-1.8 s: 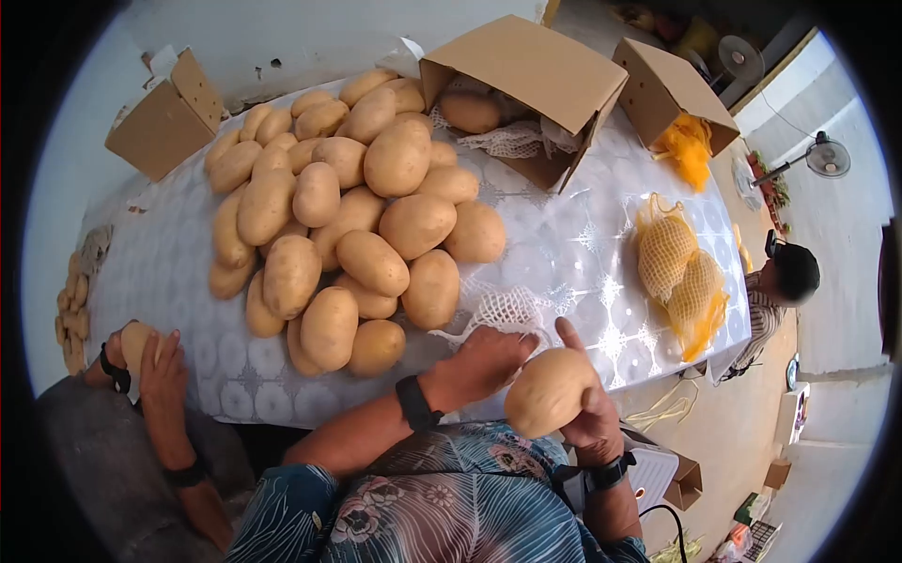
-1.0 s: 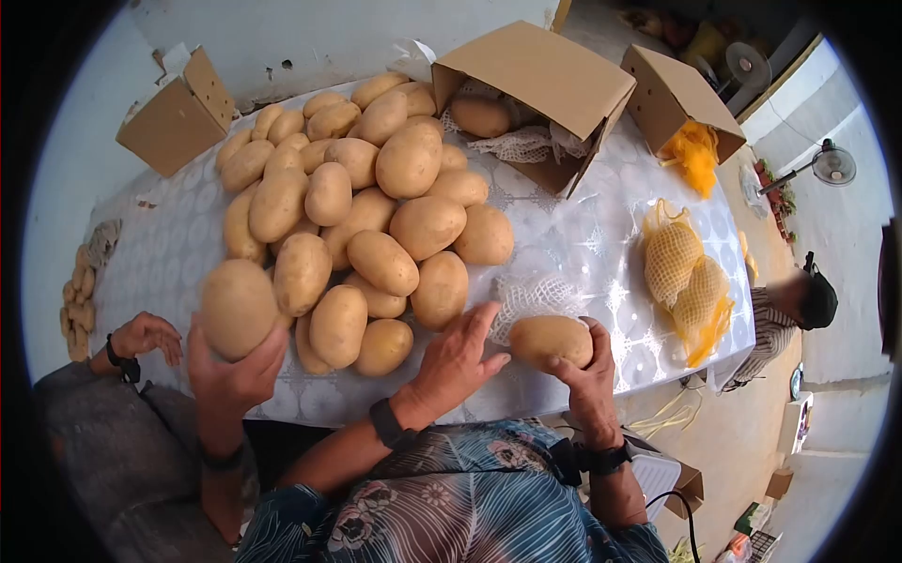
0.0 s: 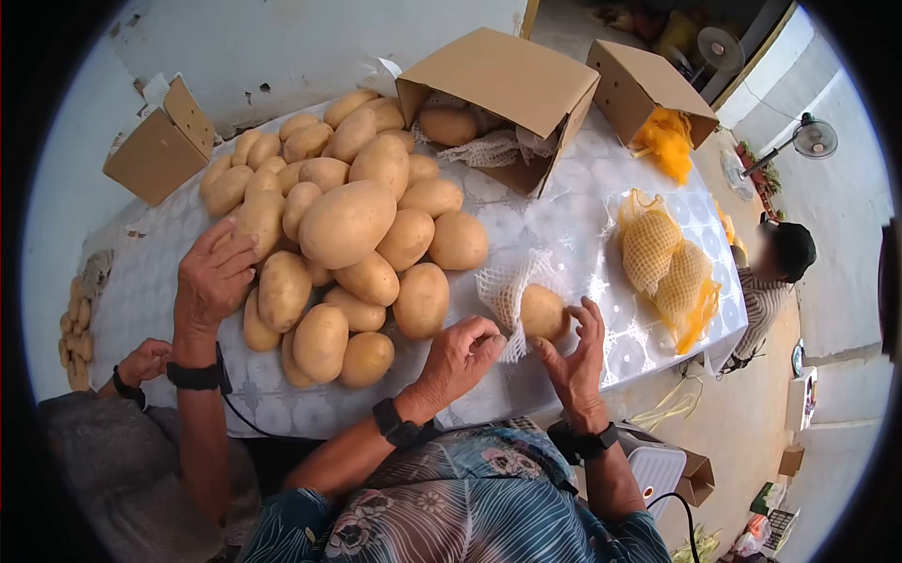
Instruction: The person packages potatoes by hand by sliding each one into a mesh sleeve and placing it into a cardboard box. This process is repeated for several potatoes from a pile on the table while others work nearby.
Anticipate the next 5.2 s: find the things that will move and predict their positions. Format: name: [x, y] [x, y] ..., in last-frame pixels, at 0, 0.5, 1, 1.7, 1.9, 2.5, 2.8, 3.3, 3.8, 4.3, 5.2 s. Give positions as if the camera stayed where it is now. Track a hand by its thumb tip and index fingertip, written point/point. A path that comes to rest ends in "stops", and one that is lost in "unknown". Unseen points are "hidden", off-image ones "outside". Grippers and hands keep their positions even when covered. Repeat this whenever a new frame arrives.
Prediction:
oval potato: [537, 311] [538, 307] [537, 303] [520, 309] [518, 311] [519, 297] [549, 266] [691, 201] [676, 209] stops
white foam mesh sleeve: [510, 293] [521, 282] [543, 300] [518, 305] [518, 307] [518, 307] [548, 275] [691, 204] [676, 209] stops
white foam mesh sleeve: [482, 149] [482, 149] [482, 149] [482, 149] [482, 149] [482, 149] [482, 149] [482, 149] [482, 149] [482, 149] [469, 162]
left hand: [504, 341]/[495, 334] [526, 338]/[515, 313] [524, 348]/[517, 338] [509, 332]/[479, 268] [514, 334]/[505, 295] [511, 316]/[510, 280] [517, 345]/[513, 308] [486, 390]/[495, 347] [490, 381]/[498, 345] [459, 390]/[462, 360] [410, 390]/[407, 358]
right hand: [536, 340]/[571, 310] [566, 302]/[573, 297] [600, 322]/[611, 309] [524, 346]/[552, 286] [511, 347]/[548, 291] [535, 321]/[519, 283] [547, 288]/[562, 251] [682, 197]/[699, 187] [689, 211]/[695, 204] [710, 204]/[709, 199] [500, 178]/[501, 173]

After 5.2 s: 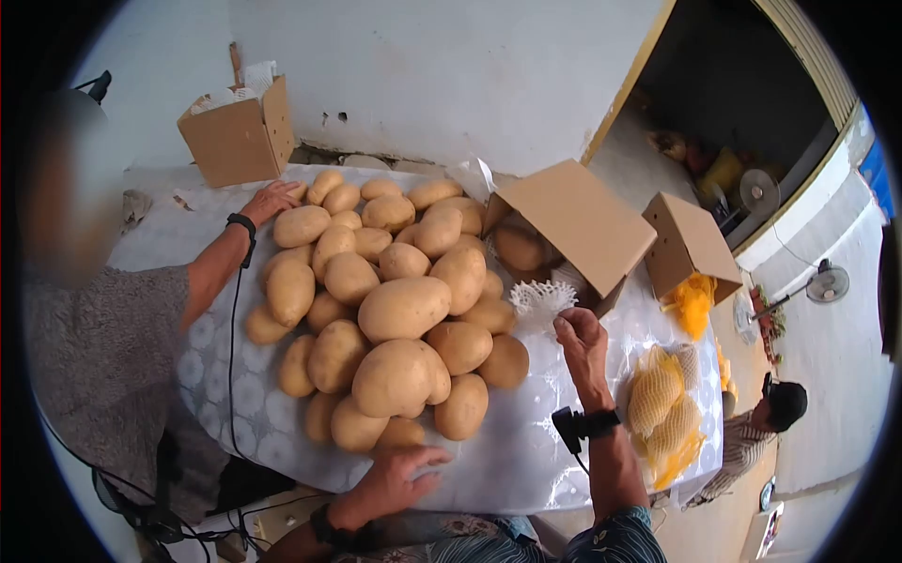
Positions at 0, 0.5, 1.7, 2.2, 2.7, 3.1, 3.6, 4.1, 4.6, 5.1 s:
plump potato: [395, 377] [395, 377] [395, 377] [386, 383] [550, 509] [525, 515] [504, 499] [544, 449] [535, 447] [518, 451]
white foam mesh sleeve: [541, 303] [485, 461] [417, 494] [392, 498] [433, 458] [529, 473] [529, 446] [537, 433] [524, 419] [534, 436]
left hand: [442, 479]/[446, 454] [475, 457]/[471, 438] [429, 485]/[433, 475] [400, 493]/[406, 479] [451, 454]/[450, 444] [526, 475]/[525, 461] [520, 465]/[517, 449] [518, 477]/[519, 462] [508, 469]/[504, 449] [510, 472]/[509, 419]
right hand: [560, 322]/[561, 317] [530, 438]/[551, 416] [486, 509]/[488, 490] [399, 401]/[354, 369] [568, 561]/[547, 448] [509, 545]/[554, 477] [493, 528]/[538, 459] [529, 462]/[564, 439] [561, 448]/[571, 432] [527, 487]/[530, 481]

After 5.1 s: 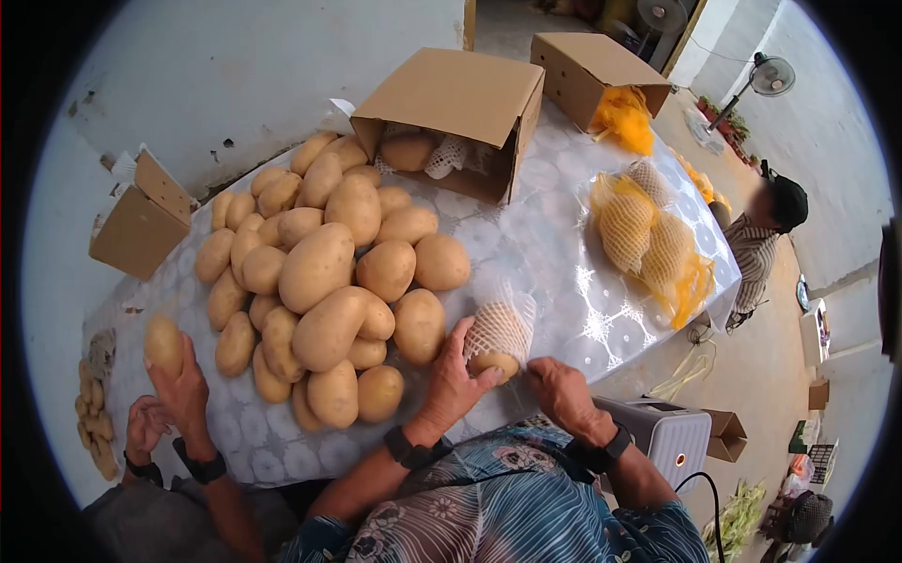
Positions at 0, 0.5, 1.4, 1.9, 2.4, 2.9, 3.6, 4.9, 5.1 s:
plump potato: [495, 346] [496, 341] [550, 306] [728, 236] [685, 207] [684, 209] stops
white foam mesh sleeve: [500, 324] [501, 336] [548, 312] [726, 235] [685, 204] [684, 208] stops
white foam mesh sleeve: [448, 155] [448, 155] [448, 155] [448, 155] [448, 155] [448, 155] [446, 169] [492, 344] [487, 352]
left hand: [499, 372]/[468, 317] [485, 395]/[485, 357] [502, 385]/[497, 341] [470, 374]/[476, 362] [468, 369]/[472, 359] [471, 373]/[477, 360] [441, 406]/[442, 387] [407, 394]/[400, 377] [417, 411]/[416, 387]
right hand: [529, 380]/[529, 371] [522, 348]/[550, 311] [568, 323]/[563, 283] [732, 239]/[740, 237] [690, 220]/[687, 218] [691, 190]/[688, 178] [446, 182]/[451, 166] [546, 305]/[532, 305] [503, 353]/[514, 335]

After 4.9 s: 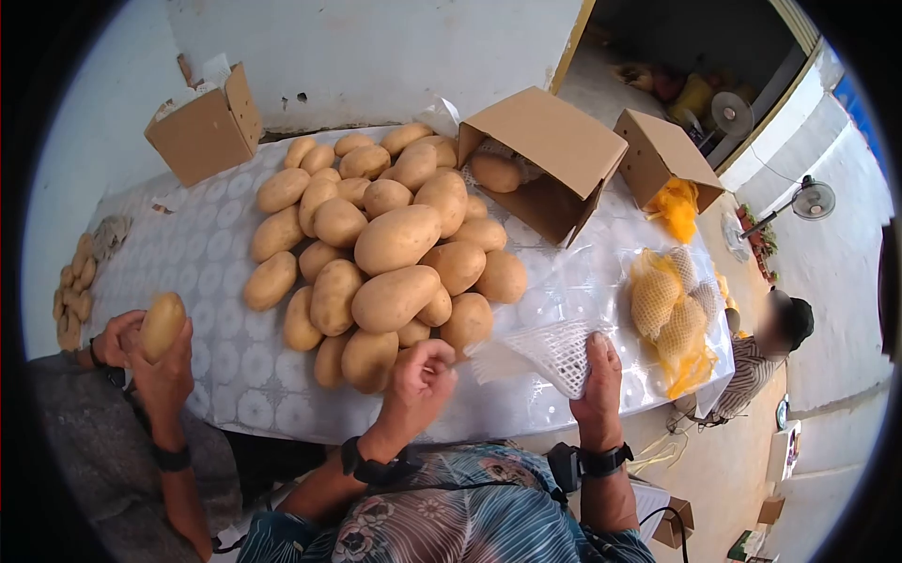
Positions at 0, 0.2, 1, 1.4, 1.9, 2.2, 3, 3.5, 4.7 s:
oblong potato: [162, 325] [162, 325] [162, 325] [162, 325] [162, 325] [162, 325] [162, 325] [455, 343] [590, 400]
white foam mesh sleeve: [538, 355] [539, 357] [521, 370] [516, 349] [511, 368] [540, 373] [506, 414] [492, 419] [543, 330]
left hand: [458, 374]/[455, 358] [480, 386]/[476, 368] [483, 371]/[478, 370] [477, 357]/[484, 356] [496, 363]/[504, 355] [518, 369]/[527, 362] [495, 380]/[495, 378] [488, 376]/[486, 367] [538, 369]/[527, 360]
right hand: [593, 334]/[580, 332] [552, 362]/[563, 351] [584, 340]/[572, 323] [536, 374]/[509, 359] [542, 371]/[539, 365] [563, 367]/[559, 363] [493, 370]/[484, 321] [458, 372]/[451, 308] [559, 453]/[564, 367]

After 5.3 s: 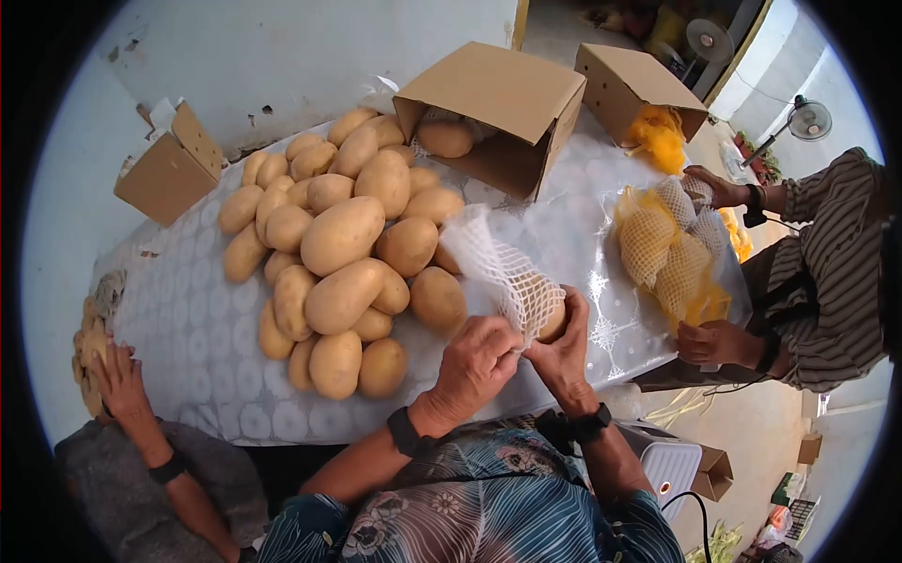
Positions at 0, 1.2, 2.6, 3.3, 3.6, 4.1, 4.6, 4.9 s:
oblong potato: [538, 308] [541, 306] [553, 307] [539, 330] [526, 319] [534, 320] [614, 201] [616, 199]
white foam mesh sleeve: [502, 273] [543, 306] [566, 307] [552, 327] [532, 310] [536, 307] [612, 195] [615, 190]
left hand: [512, 350]/[518, 341] [527, 333]/[517, 283] [516, 345]/[509, 291] [505, 352]/[506, 299] [511, 343]/[506, 288] [515, 354]/[511, 291] [514, 356]/[527, 327] [513, 361]/[526, 332]
right hand: [510, 337]/[559, 288] [550, 318]/[562, 300] [537, 330]/[568, 298] [522, 359]/[543, 316] [516, 366]/[542, 311] [518, 324]/[557, 278] [603, 184]/[630, 162] [612, 178]/[623, 157]

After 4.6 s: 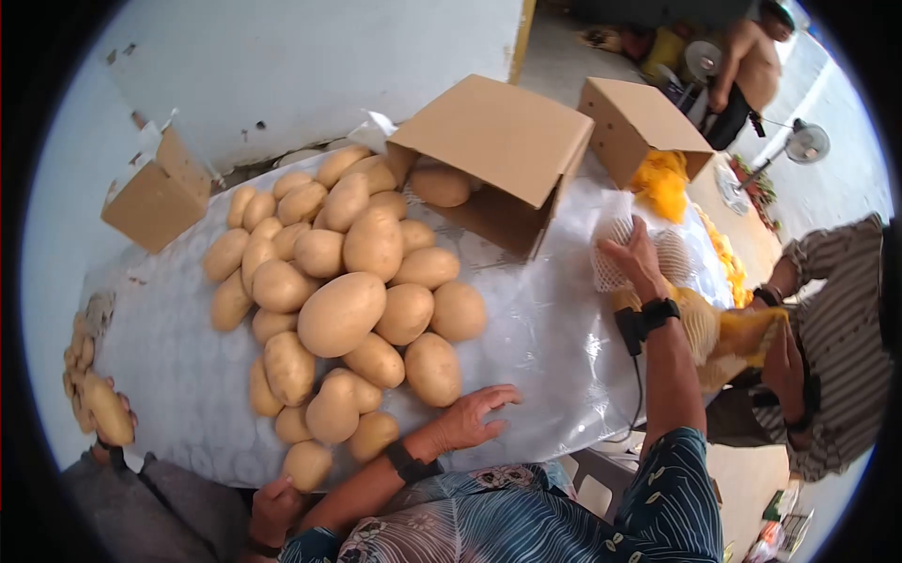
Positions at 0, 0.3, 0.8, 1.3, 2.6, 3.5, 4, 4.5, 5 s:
long potato: [333, 408] [333, 408] [333, 408] [329, 419] [518, 314] [447, 421] [455, 425] [454, 424] [457, 439]
white foam mesh sleeve: hidden hidden hidden hidden hidden hidden [418, 176] [453, 230] [494, 366]
brownish oval potato: [440, 186] [440, 186] [440, 186] [440, 186] [440, 186] [428, 185] [445, 215] stops
left hand: [506, 426]/[520, 399] [505, 431]/[520, 403] [485, 475]/[496, 455] [328, 490]/[296, 454] [457, 460]/[460, 424] [445, 451]/[432, 390] [451, 450]/[445, 393] [445, 453]/[445, 394] [439, 475]/[434, 379]
right hand: [605, 244]/[634, 217] [616, 240]/[629, 217] [348, 445]/[314, 413] [342, 426]/[299, 403] [516, 341]/[529, 292] [432, 202]/[436, 165] [441, 189]/[446, 171] [494, 225]/[496, 220] [542, 362]/[543, 347]

